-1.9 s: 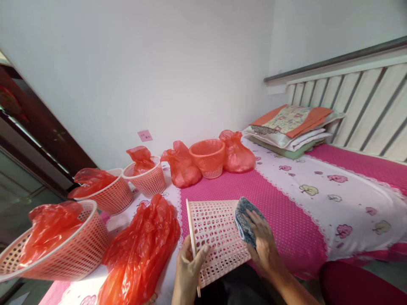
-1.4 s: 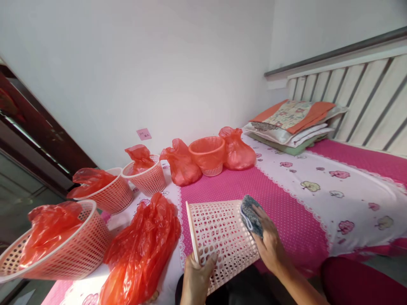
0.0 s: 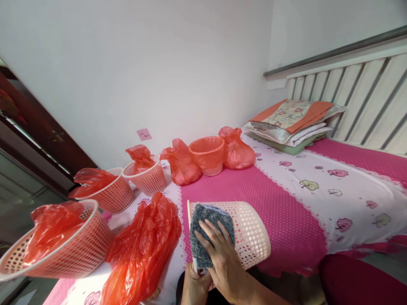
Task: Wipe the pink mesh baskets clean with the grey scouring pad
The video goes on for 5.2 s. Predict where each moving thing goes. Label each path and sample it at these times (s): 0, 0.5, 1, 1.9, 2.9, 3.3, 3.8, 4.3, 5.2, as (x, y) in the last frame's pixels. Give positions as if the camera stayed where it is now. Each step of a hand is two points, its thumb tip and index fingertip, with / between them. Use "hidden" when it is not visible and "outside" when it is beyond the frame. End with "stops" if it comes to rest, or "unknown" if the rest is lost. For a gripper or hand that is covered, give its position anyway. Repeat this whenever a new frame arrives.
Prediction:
grey scouring pad: (211, 233) (225, 245) (258, 240) (261, 230) (237, 215) (211, 216) (208, 232) (226, 250) (257, 241)
left hand: (222, 266)/(219, 264) (220, 258)/(220, 252) (217, 256)/(218, 253) (216, 246)/(210, 245) (218, 250)/(212, 249) (217, 249)/(211, 245) unknown
right hand: (211, 255)/(194, 230) (233, 268)/(211, 246) (261, 257)/(248, 235) (260, 245)/(257, 224) (232, 228)/(223, 207) (209, 239)/(195, 213) (207, 256)/(191, 232) (230, 272)/(210, 251) (256, 258)/(250, 236)

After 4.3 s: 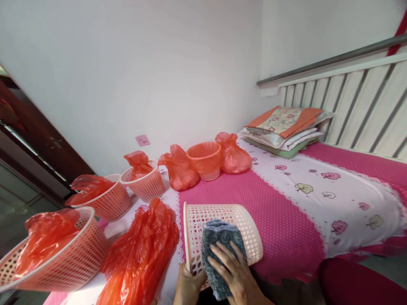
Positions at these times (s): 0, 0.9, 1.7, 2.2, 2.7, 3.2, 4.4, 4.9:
grey scouring pad: (223, 256) (253, 245) (249, 228) (239, 223) (213, 222) (204, 239) (252, 243) (253, 244)
left hand: (215, 266)/(213, 261) (210, 270)/(210, 262) (209, 255)/(207, 259) (215, 259)/(209, 258) (214, 261)/(210, 261) (214, 268)/(208, 270) (211, 272)/(212, 265) (210, 252)/(208, 251)
right hand: (228, 279)/(207, 257) (253, 263)/(246, 240) (251, 242)/(244, 222) (233, 237)/(224, 216) (209, 244)/(196, 217) (202, 261)/(186, 235) (250, 260)/(242, 238) (248, 262)/(243, 238)

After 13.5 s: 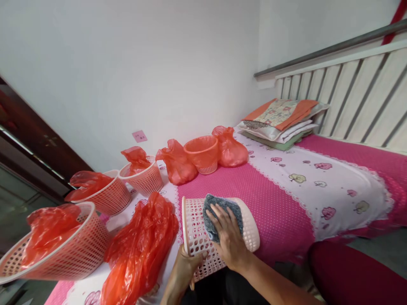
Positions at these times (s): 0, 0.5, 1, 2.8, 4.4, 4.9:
grey scouring pad: (222, 218) (205, 236) (224, 255) (221, 259) hidden (240, 275)
right hand: (215, 236)/(206, 211) (197, 260)/(185, 233) (228, 277)/(209, 259) (220, 284)/(208, 271) unknown

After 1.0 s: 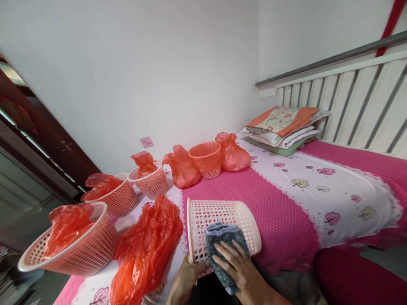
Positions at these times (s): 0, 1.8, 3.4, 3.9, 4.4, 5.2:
pink mesh basket: (222, 233) (222, 231) (224, 234) (216, 228) stops
grey scouring pad: (226, 253) (224, 257) hidden (242, 273) (273, 208) (236, 212)
left hand: (215, 260)/(213, 250) (217, 259)/(214, 250) (210, 226)/(208, 228) (205, 239)/(205, 243) (211, 250)/(206, 244) (212, 253)/(211, 245)
right hand: (230, 275)/(213, 255) (223, 281)/(211, 268) unknown

